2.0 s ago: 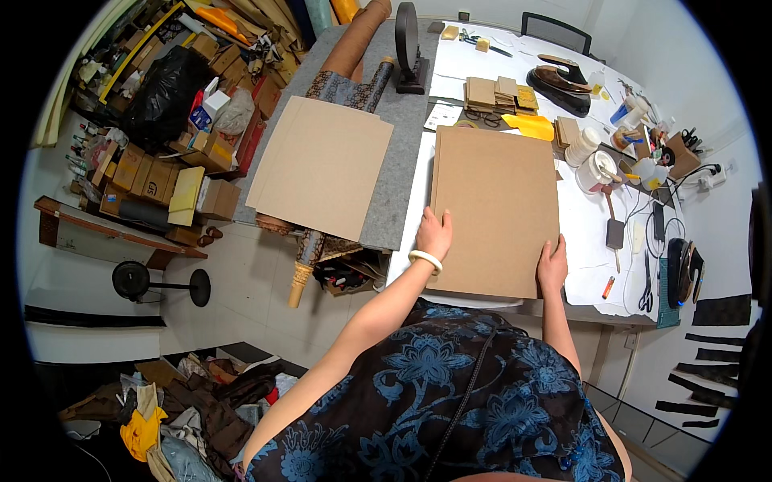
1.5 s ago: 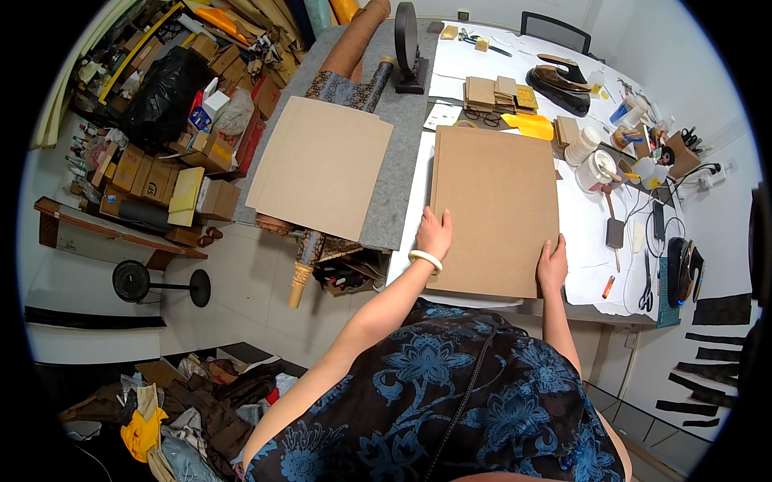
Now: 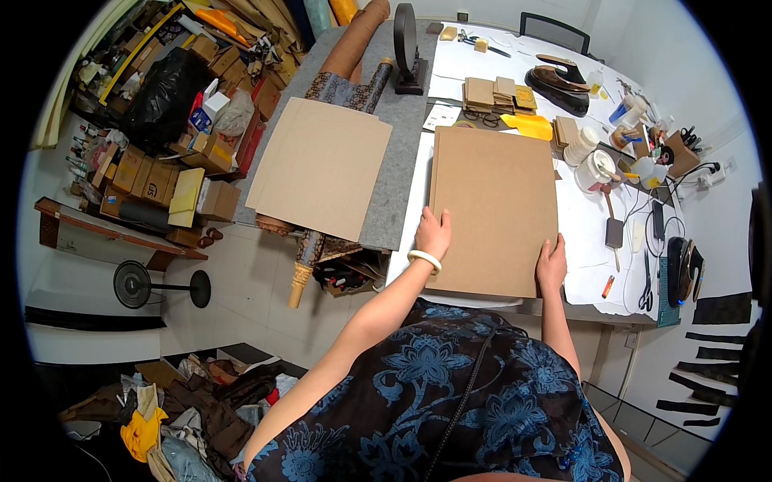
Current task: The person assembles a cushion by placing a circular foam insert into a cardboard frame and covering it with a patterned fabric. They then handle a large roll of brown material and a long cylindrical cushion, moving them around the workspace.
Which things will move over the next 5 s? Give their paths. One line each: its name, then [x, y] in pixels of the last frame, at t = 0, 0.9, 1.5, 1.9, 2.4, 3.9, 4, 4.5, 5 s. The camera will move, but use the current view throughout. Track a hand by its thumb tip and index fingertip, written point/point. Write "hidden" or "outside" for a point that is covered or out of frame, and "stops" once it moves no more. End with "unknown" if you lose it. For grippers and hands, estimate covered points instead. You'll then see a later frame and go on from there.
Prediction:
brown cardboard sheet: [495, 210] [495, 210] [495, 210] [495, 210] [494, 210] [550, 250] [579, 270] [616, 276] [620, 270]
left hand: [446, 211]/[430, 212] [445, 211]/[430, 213] [446, 211]/[430, 213] [445, 211]/[430, 213] [445, 211]/[430, 213] [439, 233]/[419, 207] [440, 232]/[420, 206] [435, 230]/[418, 207] [391, 232]/[387, 227]

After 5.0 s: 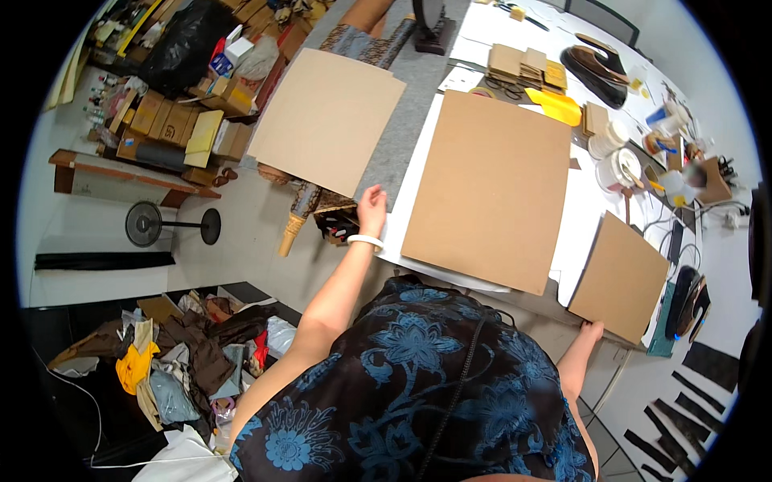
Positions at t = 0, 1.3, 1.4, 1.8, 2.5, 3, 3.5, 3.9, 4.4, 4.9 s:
brown cardboard sheet: [620, 278] [608, 306] stops
stack of beige cardboard sheets: [327, 118] [386, 44] [415, 67] [603, 248] [610, 270] [581, 278] stops
patterned blue and gold fabric roll: [368, 52] [368, 52] [365, 56] [355, 76] [337, 110] [361, 111] [353, 84] [347, 13] [327, 90] outside
left hand: [383, 192]/[380, 187] [187, 97]/[202, 88] [221, 87]/[232, 73] [624, 143]/[618, 139] [328, 174]/[327, 169] [339, 148]/[326, 135] [306, 91]/[314, 87] [251, 65]/[268, 54] [272, 125]/[286, 113] [179, 23]/outside
right hand: [601, 313]/[599, 312] [491, 168]/[538, 145] [534, 211]/[578, 187] [607, 347]/[615, 333] [583, 294]/[573, 287] [562, 301]/[559, 295] [313, 184]/[327, 163] [350, 170]/[368, 132] [365, 222]/[370, 178] [490, 15]/outside

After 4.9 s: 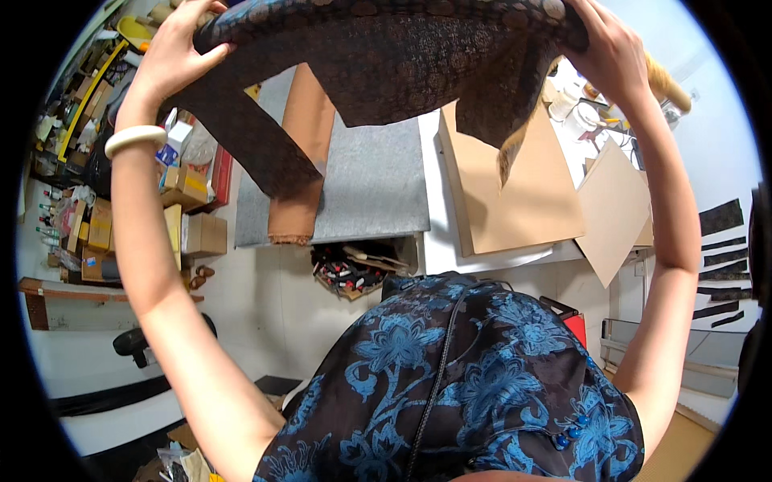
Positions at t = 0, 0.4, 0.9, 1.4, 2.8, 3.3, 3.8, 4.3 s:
patterned blue and gold fabric roll: [392, 30] outside outside [270, 74] [301, 62] [340, 52] [370, 25] [361, 22]
left hand: [211, 40]/outside [260, 22]/outside outside [210, 44]/[207, 31] [241, 60]/outside [215, 24]/outside outside [163, 25]/outside
right hand: [559, 31]/outside outside outside [417, 81]/[389, 83] outside outside outside unknown

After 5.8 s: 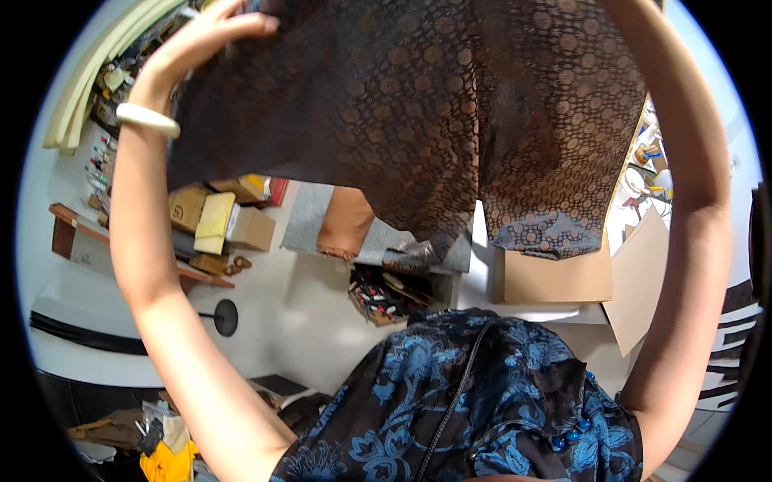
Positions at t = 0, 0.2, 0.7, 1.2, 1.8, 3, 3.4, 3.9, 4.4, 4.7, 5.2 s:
patterned blue and gold fabric roll: [410, 96] [430, 78] [480, 162] [375, 147] [303, 194] [185, 235] [269, 170] [384, 168] [426, 203] [414, 193] [398, 193]
left hand: [275, 39]/[278, 5] [322, 63]/[309, 25] [426, 249]/[462, 212] [248, 205]/[227, 179] [151, 292]/[136, 267] [155, 264]/[164, 262] [270, 125]/[275, 126] [394, 120]/[397, 116] [443, 200]/[437, 190] [431, 207]/[423, 195] [308, 271]/[308, 264]
right hand: outside outside [519, 83]/[501, 59] [453, 279]/[458, 284] [431, 270]/[433, 281] [229, 278]/[231, 266] [244, 285]/[260, 244] [373, 287]/[405, 246] [411, 310]/[441, 281] [419, 302]/[446, 277] [354, 267]/[357, 252]

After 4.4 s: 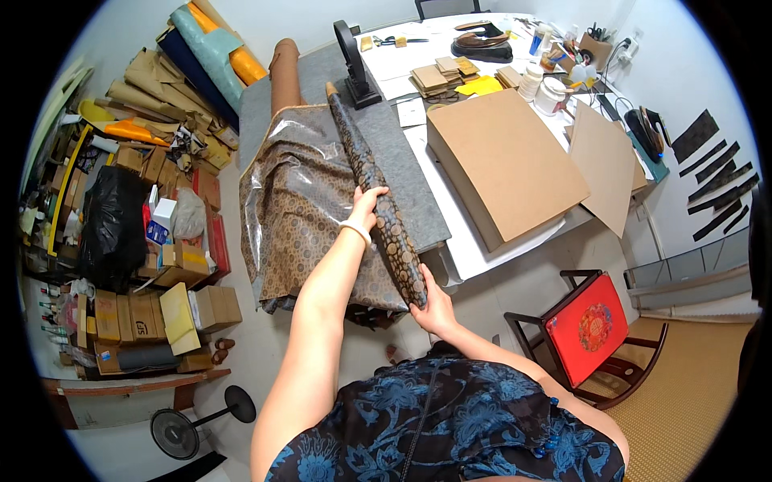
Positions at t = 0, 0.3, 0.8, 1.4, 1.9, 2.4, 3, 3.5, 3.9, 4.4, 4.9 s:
patterned blue and gold fabric roll: [368, 199] [351, 195] [335, 203] [326, 195] [387, 173] [381, 166] stops
large brown fabric roll: [285, 82] [285, 82] [285, 82] [285, 82] [285, 82] [266, 127] [246, 116] [256, 107] [256, 100] [262, 99] [270, 96]
left hand: [385, 187]/[373, 181] [376, 199]/[362, 192] [292, 321]/[289, 315] [227, 365]/[227, 364] [211, 295]/[211, 293] [201, 211]/[203, 209] [257, 91]/[265, 98] [260, 79]/[265, 87] [249, 87]/[253, 92] [239, 161]/[241, 166] [236, 160]/[240, 163]
right hand: [413, 305]/[425, 263] [414, 294]/[426, 257] [335, 294]/[330, 279] [278, 247]/[280, 243] [348, 152]/[355, 142] [294, 203]/[330, 205] [262, 206]/[288, 183] [257, 218]/[275, 196] [230, 155]/[232, 154] [253, 111]/[260, 89] [260, 109]/[266, 87]

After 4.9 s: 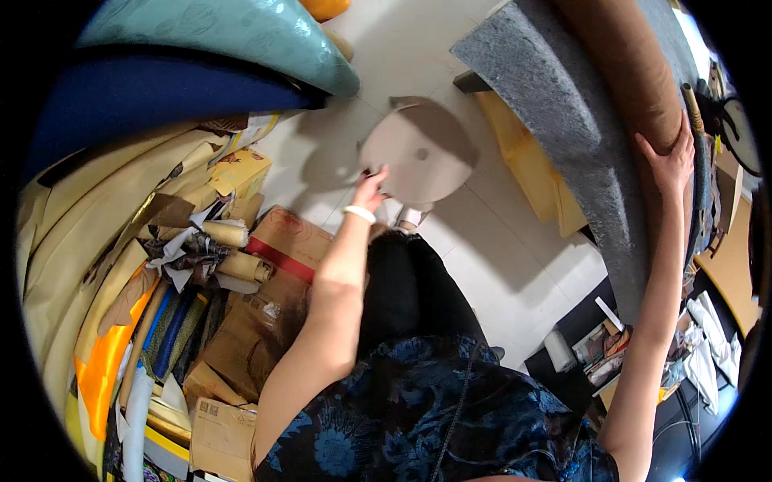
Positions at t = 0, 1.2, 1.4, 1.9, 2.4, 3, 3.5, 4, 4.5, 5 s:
large brown fabric roll: [639, 84] [643, 156] [643, 158] [664, 149] [661, 178] [667, 200] [672, 195] [685, 190] [698, 141] [696, 163]
left hand: [387, 169]/[381, 162] outside/[566, 4] outside outside [588, 52]/[596, 60] [604, 13]/[595, 24] [625, 19]/[608, 37] [642, 7]/[616, 21] [672, 28]/[658, 35] [666, 18]/[650, 35]
right hand: [644, 131]/[684, 109] [653, 279]/[631, 281] [656, 279]/[640, 258] [675, 255]/[648, 257] [674, 261]/[655, 283] [671, 301]/[661, 298] [650, 347]/[642, 340] [630, 394]/[618, 388] [621, 402]/[604, 394] [596, 425]/[577, 414]

